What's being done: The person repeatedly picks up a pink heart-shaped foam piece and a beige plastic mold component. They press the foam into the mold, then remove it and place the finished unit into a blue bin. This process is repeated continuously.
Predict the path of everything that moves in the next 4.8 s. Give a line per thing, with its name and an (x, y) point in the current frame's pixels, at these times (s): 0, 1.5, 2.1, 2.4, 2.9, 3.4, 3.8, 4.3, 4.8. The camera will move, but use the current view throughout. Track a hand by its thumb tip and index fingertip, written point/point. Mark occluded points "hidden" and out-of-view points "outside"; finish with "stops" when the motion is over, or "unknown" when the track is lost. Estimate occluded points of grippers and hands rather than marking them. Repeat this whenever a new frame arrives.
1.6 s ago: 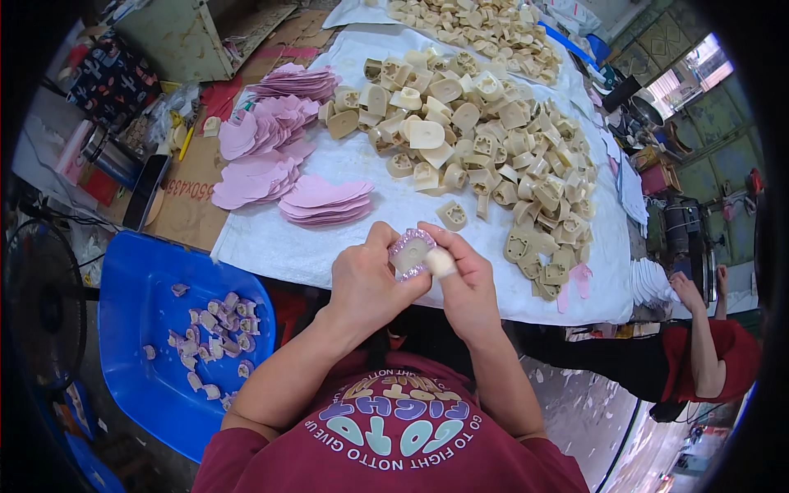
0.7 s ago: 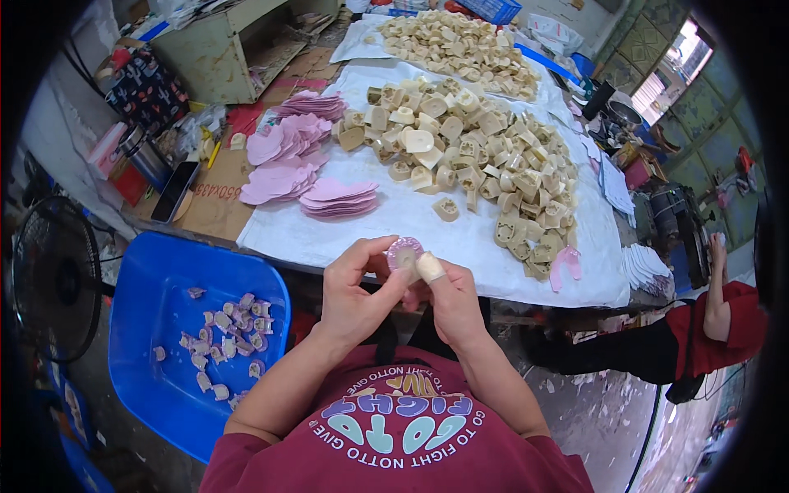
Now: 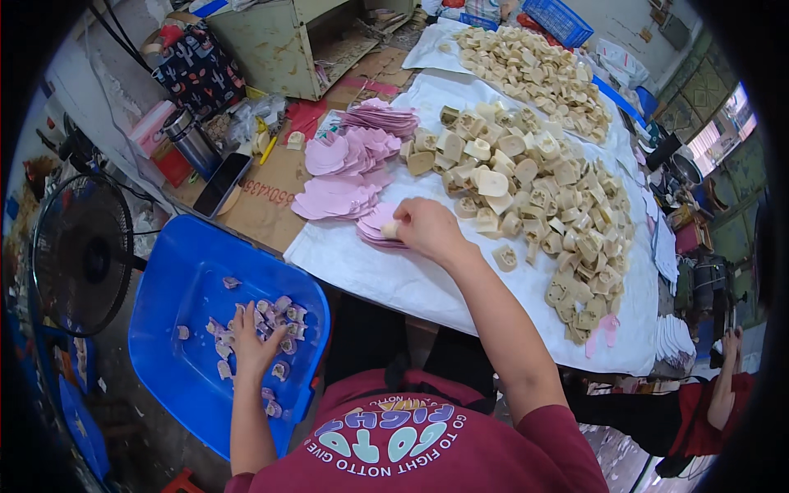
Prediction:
beige plastic mold: (504, 258) (468, 292) (488, 293) (472, 295) (481, 295) (470, 287) (463, 299) (468, 295) (461, 300)
pink foam piece: (380, 219) (460, 258) (455, 273) (459, 272) (464, 272) (458, 280) (445, 302) (454, 292) (451, 310)
left hand: (279, 325)/(251, 306) (440, 247)/(453, 243) (449, 262)/(462, 257) (442, 264)/(464, 258) (453, 269)/(475, 266) (450, 282)/(460, 282) (454, 288)/(457, 270) (458, 274)/(465, 270) (452, 287)/(456, 286)
right hand: (395, 224)/(403, 221) (469, 305)/(478, 271) (484, 307)/(498, 276) (476, 313)/(489, 290) (480, 311)/(496, 288) (476, 308)/(482, 287) (474, 308)/(479, 294) (464, 301)/(465, 290) (460, 303)/(463, 297)

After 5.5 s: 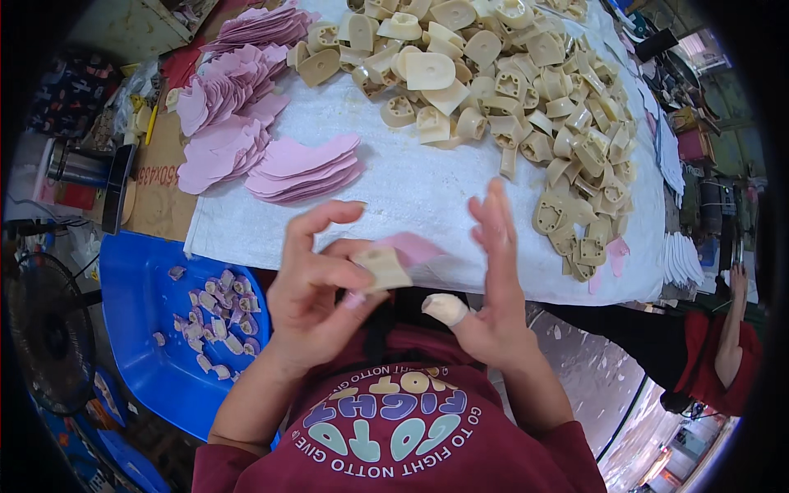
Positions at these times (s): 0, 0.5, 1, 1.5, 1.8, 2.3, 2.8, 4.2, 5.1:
beige plastic mold: (382, 269) (404, 282) (401, 254) (408, 268) (404, 277) (395, 272) (393, 228) (396, 267) (403, 297)
pink foam piece: (407, 250) (430, 267) (390, 251) (421, 260) (401, 295) (390, 265) (379, 245) (374, 256) (391, 314)
left hand: (379, 290)/(371, 278) (386, 297)/(388, 293) (390, 270)/(394, 261) (406, 265)/(397, 250) (404, 271)/(395, 263) (392, 266)/(383, 256) (372, 222)/(405, 208) (373, 262)/(370, 191) (397, 328)/(424, 224)
right hand: (427, 296)/(488, 194) (459, 276)/(433, 258) (417, 278)/(423, 248) (431, 269)/(427, 246) (426, 269)/(433, 255) (417, 251)/(416, 248) (419, 261)/(419, 249) (397, 289)/(375, 235) (451, 230)/(421, 235)

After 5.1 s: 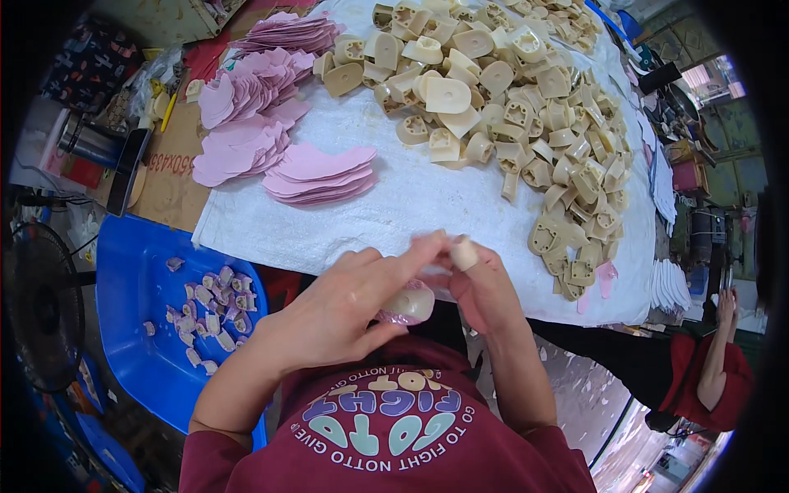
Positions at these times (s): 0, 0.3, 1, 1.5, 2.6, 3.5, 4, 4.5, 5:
beige plastic mold: (409, 302) (408, 305) (411, 278) (404, 253) (386, 249) hidden hidden hidden hidden
pink foam piece: (397, 317) (393, 315) (407, 294) (405, 270) (384, 244) hidden hidden hidden hidden
beige plastic mold: (480, 148) (480, 148) (480, 148) (480, 148) (480, 148) (480, 148) (480, 148) (480, 148) (480, 176)
pink foam piece: (320, 161) (320, 161) (320, 161) (320, 161) (320, 161) (299, 168) (366, 153) (359, 185) (379, 211)
left hand: (399, 332)/(436, 236) (389, 321)/(415, 262) (414, 293)/(395, 260) (415, 265)/(387, 240) (372, 257)/(409, 254) (220, 271)/(204, 253) (311, 203)/(297, 160) (342, 178)/(356, 169) (355, 196)/(379, 184)
right hand: (457, 244)/(428, 247) (427, 281)/(416, 280) (425, 252)/(410, 248) (437, 228)/(411, 223) (390, 275)/(393, 226) (325, 177)/(326, 167) (381, 157)/(373, 154) (425, 207)/(434, 182) (470, 196)/(474, 177)

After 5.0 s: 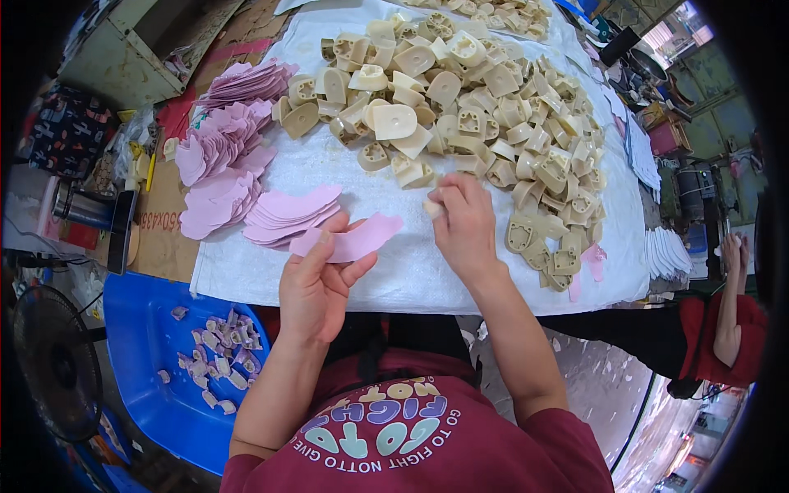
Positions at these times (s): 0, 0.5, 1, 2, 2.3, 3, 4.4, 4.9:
beige plastic mold: (444, 189) (458, 237) (385, 294) (387, 284) (386, 286) (390, 286) (372, 305) (371, 277)
pink foam piece: (349, 242) (360, 239) (355, 262) (366, 277) (367, 284) (368, 295) (396, 286) (358, 276)
left hand: (324, 232)/(346, 216) (340, 226)/(360, 215) (344, 261)/(372, 239) (362, 279)/(379, 277) (361, 279)/(372, 282) (361, 284)/(372, 271) (363, 322)/(363, 312) (365, 295)/(367, 285)
right hand: (438, 210)/(438, 191) (458, 250)/(463, 222) (401, 299)/(402, 276) (408, 302)/(402, 279) (409, 296)/(408, 281) (393, 293)/(392, 279) (428, 292)/(403, 278) (387, 298)/(386, 269)

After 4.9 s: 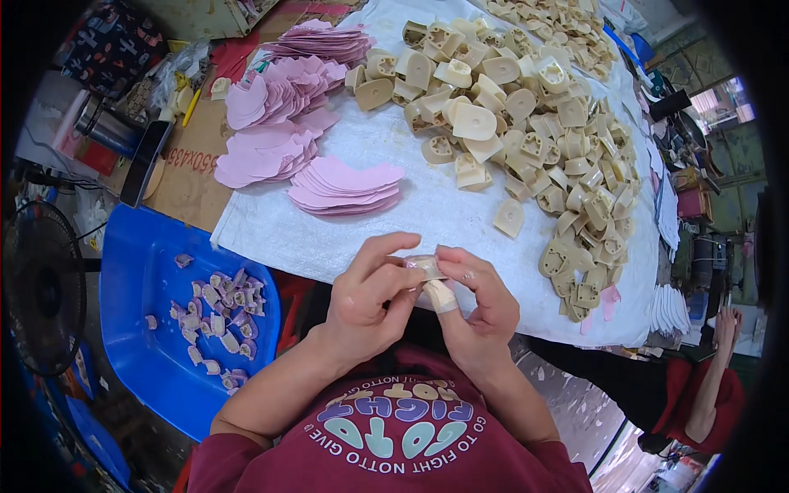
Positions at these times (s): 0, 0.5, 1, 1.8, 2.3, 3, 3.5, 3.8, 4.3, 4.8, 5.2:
beige plastic mold: (423, 267) (430, 286) (417, 295) (412, 275) (409, 282) (425, 273) (426, 297) (434, 295) (432, 269) (427, 256) (427, 252)
pink foam piece: (413, 264) (441, 275) (413, 310) (398, 264) (413, 271) (424, 269) (412, 308) (421, 306) (428, 286) (427, 272) (433, 239)
left hand: (410, 285)/(419, 275) (429, 281)/(427, 268) (415, 293)/(415, 282) (384, 229)/(413, 213) (409, 245)/(394, 199) (431, 302)/(401, 190) (405, 317)/(427, 269) (415, 309)/(426, 270) (434, 288)/(425, 252) (430, 273)/(411, 244) (424, 266)/(418, 226)
right hand: (431, 293)/(441, 263) (448, 283)/(443, 270) (439, 288)/(439, 282) (432, 270)/(415, 235) (418, 285)/(404, 246) (432, 292)/(425, 238) (446, 280)/(428, 271) (455, 281)/(440, 274) (457, 253)/(442, 240) (448, 249)/(434, 230) (429, 256)/(426, 224)

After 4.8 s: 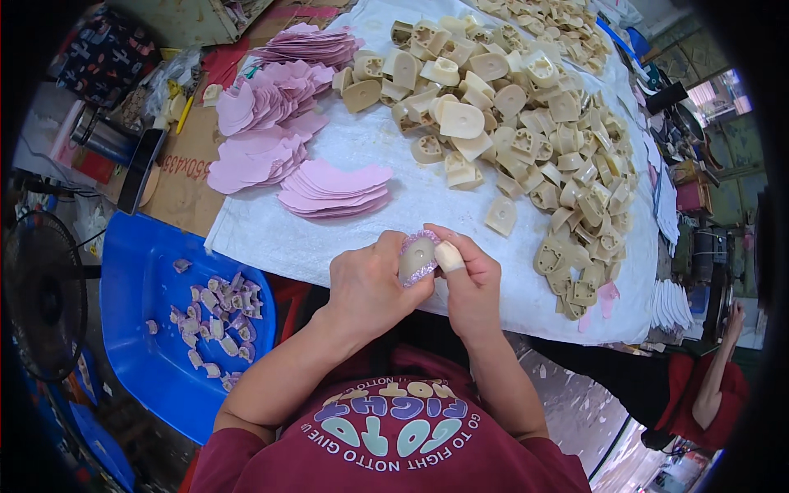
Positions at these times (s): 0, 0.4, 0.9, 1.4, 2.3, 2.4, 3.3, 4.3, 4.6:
beige plastic mold: (418, 258) (418, 254) (388, 268) hidden hidden hidden hidden hidden hidden
pink foam piece: (418, 274) (424, 240) (398, 267) hidden hidden hidden hidden hidden hidden
beige plastic mold: (501, 216) (501, 216) (501, 216) (501, 216) (501, 216) (501, 216) (450, 250) (420, 288) (428, 272)
pink foam piece: (339, 179) (339, 179) (339, 179) (339, 179) (409, 185) (387, 233) (395, 230) (390, 255) (396, 258)
left hand: (422, 274)/(402, 246) (415, 267)/(408, 228) (368, 229)/(403, 249) (203, 285)/(193, 277) (358, 249)/(328, 193) (390, 266)/(379, 211) (395, 226)/(417, 212) (386, 250)/(417, 234) (404, 262)/(416, 243)
right hand: (439, 249)/(424, 231) (420, 257)/(417, 225) (385, 291)/(386, 242) (352, 180)/(349, 169) (432, 205)/(429, 183) (414, 249)/(406, 232) (455, 256)/(451, 224) (430, 298)/(444, 275) (443, 290)/(452, 270)

